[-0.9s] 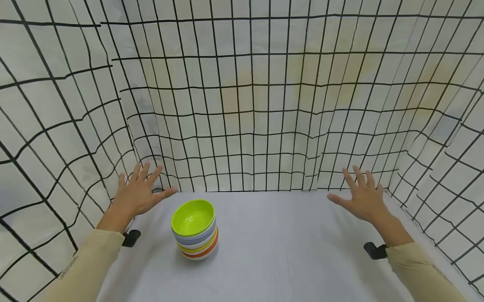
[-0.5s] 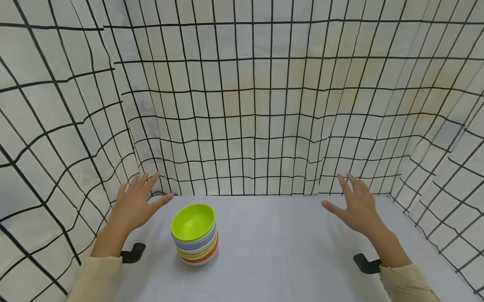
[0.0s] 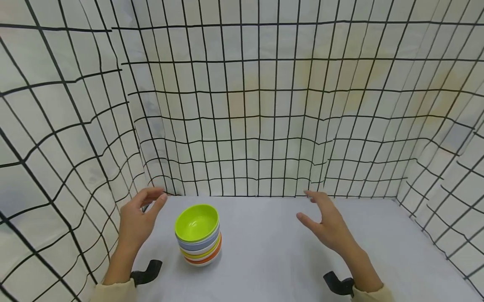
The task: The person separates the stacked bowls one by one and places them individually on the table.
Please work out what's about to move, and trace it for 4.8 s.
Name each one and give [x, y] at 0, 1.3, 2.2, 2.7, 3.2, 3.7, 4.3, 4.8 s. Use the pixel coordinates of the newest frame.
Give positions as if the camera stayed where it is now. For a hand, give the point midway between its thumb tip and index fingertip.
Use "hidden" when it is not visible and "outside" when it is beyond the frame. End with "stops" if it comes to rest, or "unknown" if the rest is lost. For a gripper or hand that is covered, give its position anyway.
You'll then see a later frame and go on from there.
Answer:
left hand: [157, 192] [169, 228] [188, 247] stops
right hand: [291, 203] [206, 220] [194, 221] [192, 218] stops

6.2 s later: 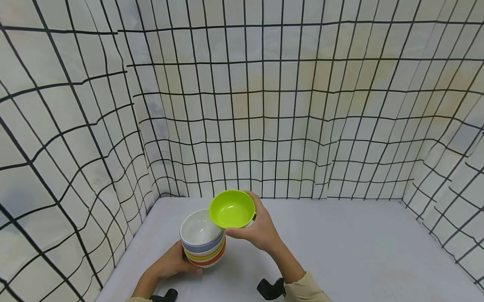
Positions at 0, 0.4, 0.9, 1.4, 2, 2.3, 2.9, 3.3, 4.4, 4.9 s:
lime green bowl: [232, 210] [261, 214] [286, 219] [302, 217] [317, 215] [327, 217] [342, 220] [348, 224] [354, 224] [358, 224]
right hand: [224, 209] [252, 213] [278, 217] [293, 216] [310, 214] [320, 215] [335, 219] [341, 222] [348, 223] [353, 222]

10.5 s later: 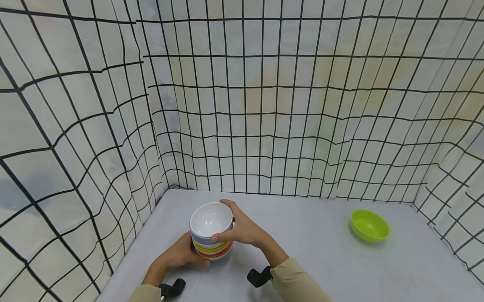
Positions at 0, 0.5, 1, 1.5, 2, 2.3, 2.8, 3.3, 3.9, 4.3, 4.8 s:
white bowl: [211, 221] [211, 220] [211, 220] [211, 220] [211, 220] [211, 219] [212, 216] [223, 211] [239, 208] [262, 214] [288, 215]
right hand: [207, 216] [205, 216] [205, 216] [205, 216] [204, 217] [204, 216] [205, 212] [215, 209] [233, 205] [254, 211] [280, 214]

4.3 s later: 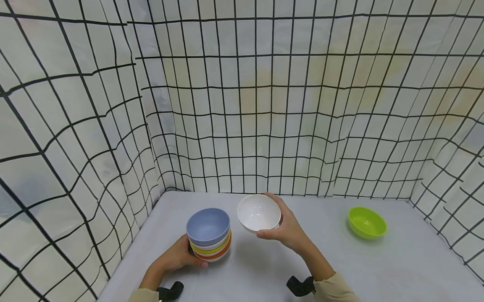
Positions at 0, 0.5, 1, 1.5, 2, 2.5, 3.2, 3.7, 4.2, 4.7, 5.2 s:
white bowl: [259, 214] [286, 214] [304, 218] [314, 219] [318, 221] stops
right hand: [251, 211] [277, 214] [297, 217] [306, 218] [310, 220] [313, 223] [315, 223] stops

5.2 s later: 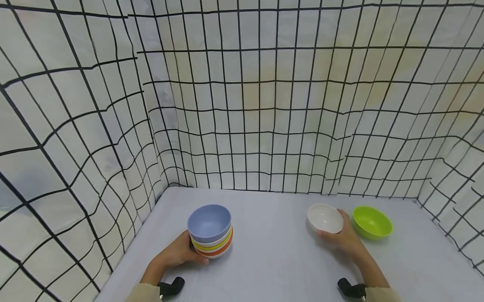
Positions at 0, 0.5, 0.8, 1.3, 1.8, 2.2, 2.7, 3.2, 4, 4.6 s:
right hand: [319, 220] [319, 220] [319, 219] [317, 214] [294, 216] [275, 222] [234, 220] [212, 220] [205, 220] [204, 220]

